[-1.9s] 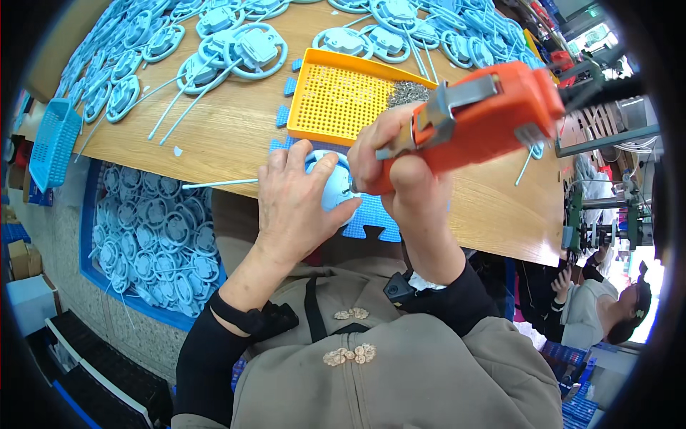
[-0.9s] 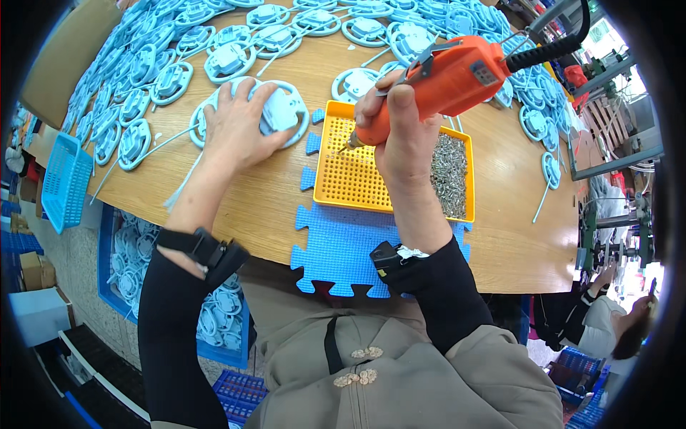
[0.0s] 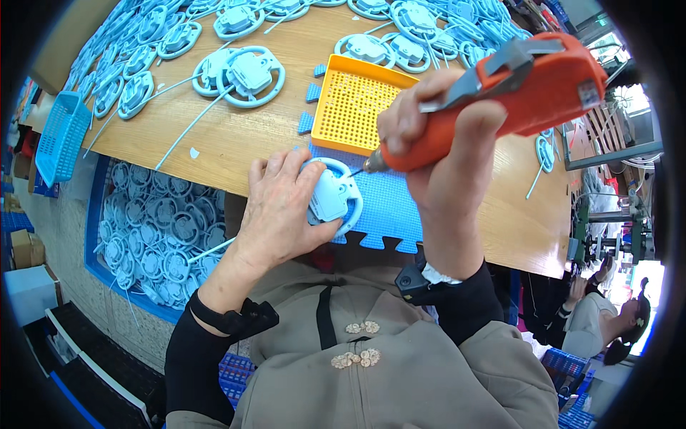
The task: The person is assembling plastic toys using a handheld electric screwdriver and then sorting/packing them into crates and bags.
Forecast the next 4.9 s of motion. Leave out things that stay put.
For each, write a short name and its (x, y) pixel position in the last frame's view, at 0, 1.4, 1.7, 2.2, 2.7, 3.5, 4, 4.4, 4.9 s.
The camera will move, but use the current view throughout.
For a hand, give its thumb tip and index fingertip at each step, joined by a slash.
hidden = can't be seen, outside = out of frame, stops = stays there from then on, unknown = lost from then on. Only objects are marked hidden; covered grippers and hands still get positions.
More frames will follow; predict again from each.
orange electric screwdriver: (498, 102) (469, 46) (440, 25) (437, 23) (417, 23) (485, 96) (464, 81) (456, 71) (414, 20)
light blue toy steering wheel: (327, 197) (189, 232) hidden hidden hidden hidden hidden hidden hidden
light blue toy steering wheel: (252, 75) (252, 75) (255, 67) (266, 127) (316, 172) (330, 187) (330, 187) (286, 199) hidden
left hand: (333, 218)/(323, 168) (207, 253)/(187, 184) (252, 108)/(243, 59) (268, 167)/(254, 119) (318, 216)/(315, 163) (329, 209)/(319, 160) (337, 210)/(323, 161) (284, 225)/(274, 174) (219, 86)/(206, 48)
right hand: (510, 126)/(418, 89) (447, 34)/(418, 37) (408, 17)/(395, 25) (413, 13)/(395, 23) (378, 20)/(378, 20) (483, 125)/(401, 92) (364, 140)/(361, 120) (445, 89)/(379, 84) (376, 11)/(367, 31)

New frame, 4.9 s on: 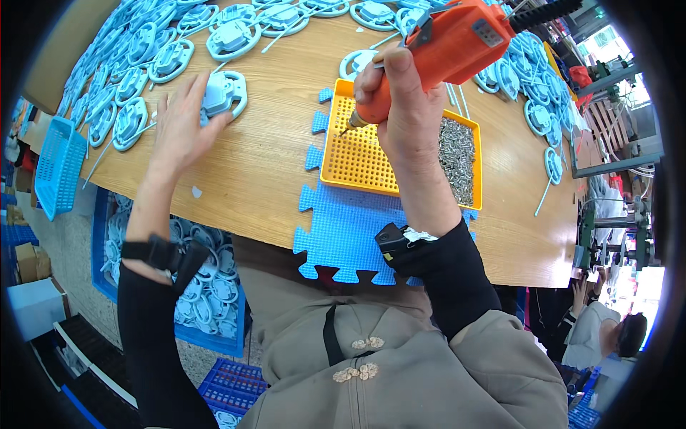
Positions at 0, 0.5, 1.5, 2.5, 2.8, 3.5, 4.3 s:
orange electric screwdriver: (439, 56) (443, 61) (498, 186) (563, 173) (566, 166) (547, 165) (474, 73)
light blue toy steering wheel: (220, 97) (264, 174) (337, 230) hidden hidden hidden hidden
light blue toy steering wheel: hidden hidden hidden hidden hidden (202, 100) (239, 153)
light blue toy steering wheel: hidden hidden hidden outside outside (227, 27) (226, 28)
left hand: (221, 114)/(205, 72) (270, 195)/(253, 144) (353, 244)/(332, 202) (313, 36)/outside (342, 9)/outside (229, 48)/(231, 28) (237, 169)/(247, 103)
right hand: (398, 48)/(384, 64) (401, 55)/(387, 69) (409, 249)/(387, 186) (564, 215)/(516, 165) (565, 219)/(526, 154) (546, 204)/(505, 150) (444, 69)/(422, 72)

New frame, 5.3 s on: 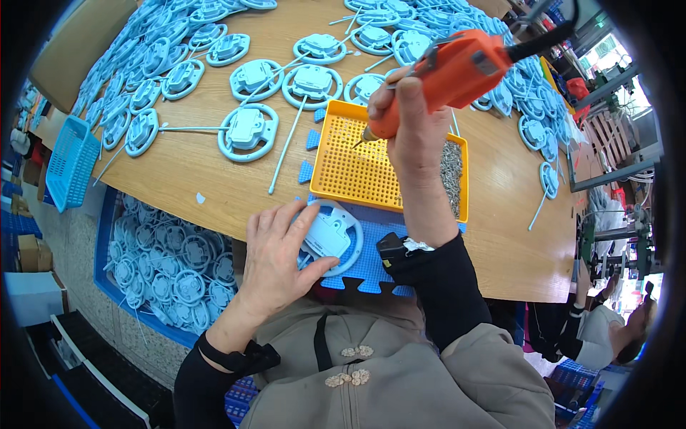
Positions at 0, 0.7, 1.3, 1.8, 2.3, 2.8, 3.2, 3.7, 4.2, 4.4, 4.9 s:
orange electric screwdriver: (442, 82) (443, 167) (465, 129) (446, 87) (438, 85) (434, 85) (486, 138) (459, 184) (455, 165) (474, 106) (441, 80)
light blue toy steering wheel: (327, 237) (332, 235) (278, 253) hidden hidden hidden hidden hidden hidden hidden hidden
light blue toy steering wheel: (248, 131) (248, 131) (248, 131) (250, 130) (238, 160) (329, 242) (334, 234) (335, 235) (303, 247) (200, 251) hidden
left hand: (328, 261)/(315, 210) (333, 258)/(315, 211) (284, 273)/(261, 228) (233, 164)/(234, 115) (240, 182)/(234, 135) (336, 263)/(322, 218) (340, 256)/(326, 212) (342, 256)/(327, 213) (301, 265)/(286, 222) (225, 257)/(206, 216) (289, 118)/(277, 115)
right hand: (408, 77)/(398, 79) (388, 204)/(365, 168) (440, 145)/(392, 128) (418, 80)/(402, 88) (401, 79)/(395, 94) (388, 78)/(393, 83) (502, 142)/(423, 113) (409, 223)/(380, 182) (448, 186)/(391, 159) (457, 101)/(426, 99) (411, 71)/(398, 84)

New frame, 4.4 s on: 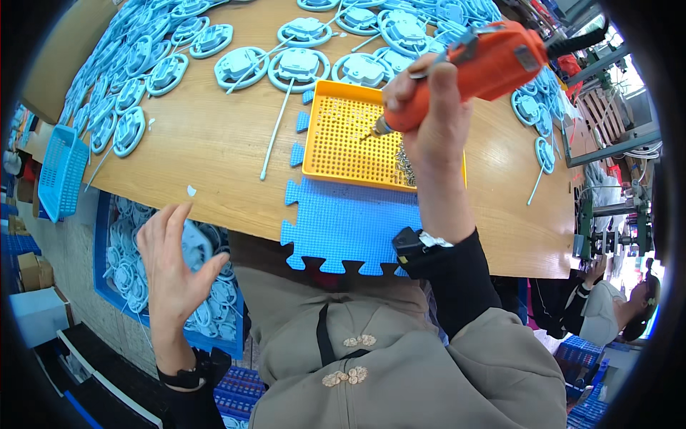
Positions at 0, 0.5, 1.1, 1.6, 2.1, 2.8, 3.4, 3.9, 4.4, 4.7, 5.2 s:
orange electric screwdriver: (466, 75) (430, 51) (489, 70) (462, 180) (456, 179) (456, 75) (435, 79) (492, 108) (473, 182) (462, 177) (440, 150)
light blue toy steering wheel: (298, 68) (296, 66) (320, 239) (329, 236) (327, 230) hidden hidden hidden hidden hidden hidden
light blue toy steering wheel: (304, 31) (304, 31) (304, 31) (304, 31) (304, 31) (304, 31) (266, 62) (326, 237) (333, 226) (333, 225) (322, 229)
light blue toy steering wheel: (241, 66) (241, 66) (241, 66) (241, 66) (241, 66) (242, 63) (208, 95) stops
left hand: (219, 251)/(196, 209) (276, 104)/(263, 102) (257, 261)/(249, 254) (333, 256)/(324, 200) (334, 252)/(326, 202) (253, 78)/(248, 48) (226, 73)/(227, 68) (288, 248)/(280, 239) (341, 247)/(330, 198) (341, 247)/(330, 199) (324, 253)/(314, 205)
right hand: (449, 69)/(416, 71) (399, 43)/(386, 58) (478, 58)/(423, 51) (437, 236)/(380, 175) (376, 250)/(360, 190) (440, 83)/(407, 74) (426, 69)/(401, 75) (527, 104)/(467, 75) (488, 227)/(400, 165) (452, 222)/(386, 171) (454, 193)/(380, 163)

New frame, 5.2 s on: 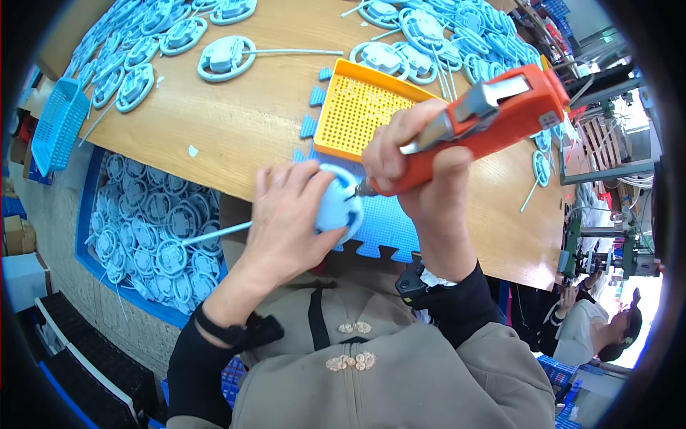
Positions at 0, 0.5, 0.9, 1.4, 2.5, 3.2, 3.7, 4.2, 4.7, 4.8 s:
orange electric screwdriver: (472, 129) (474, 67) (471, 63) (518, 90) (440, 111) (572, 199) (568, 192) (560, 165) (543, 148) (545, 145)
light blue toy steering wheel: (226, 58) (226, 58) (220, 61) (338, 197) (305, 214) (200, 256) hidden hidden hidden hidden
left hand: (328, 230)/(326, 178) (221, 100)/(205, 62) (224, 60)/(211, 42) (336, 229)/(331, 167) (307, 234)/(281, 192) (226, 266)/(216, 243) (177, 255)/(173, 253) (231, 314)/(228, 309) (226, 304)/(224, 300) (228, 305)/(227, 299)
right hand: (484, 165)/(409, 135) (448, 58)/(428, 61) (447, 57)/(423, 62) (547, 99)/(464, 60) (440, 120)/(394, 107) (563, 188)/(563, 175) (555, 176)/(559, 167) (538, 165)/(542, 152) (519, 153)/(526, 135) (519, 152)/(524, 137)

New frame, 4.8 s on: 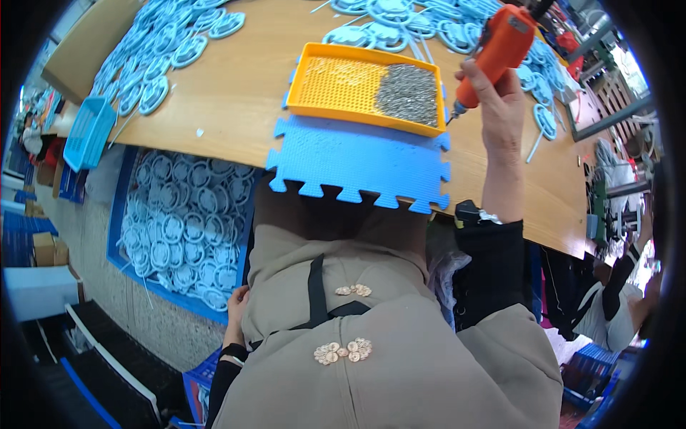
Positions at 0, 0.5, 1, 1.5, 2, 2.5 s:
orange electric screwdriver: (495, 56) (491, 46) (482, 51) (483, 41) (507, 60) (503, 77)
blue foam puzzle mat: (361, 158) (361, 158) (361, 158) (361, 158) (360, 158) (366, 136)
yellow tray of screws: (367, 88) (367, 88) (367, 88) (367, 88) (367, 88) (378, 66)
left hand: (246, 293)/(245, 289) (252, 304)/(253, 301) (253, 313)/(254, 312) (242, 309)/(243, 308) (358, 220)/(364, 170) (377, 173)/(388, 135)
right hand: (467, 68)/(474, 57) (463, 62)/(467, 52) (462, 62)/(465, 52) (449, 71)/(460, 56) (472, 89)/(485, 75) (466, 105)/(479, 90)

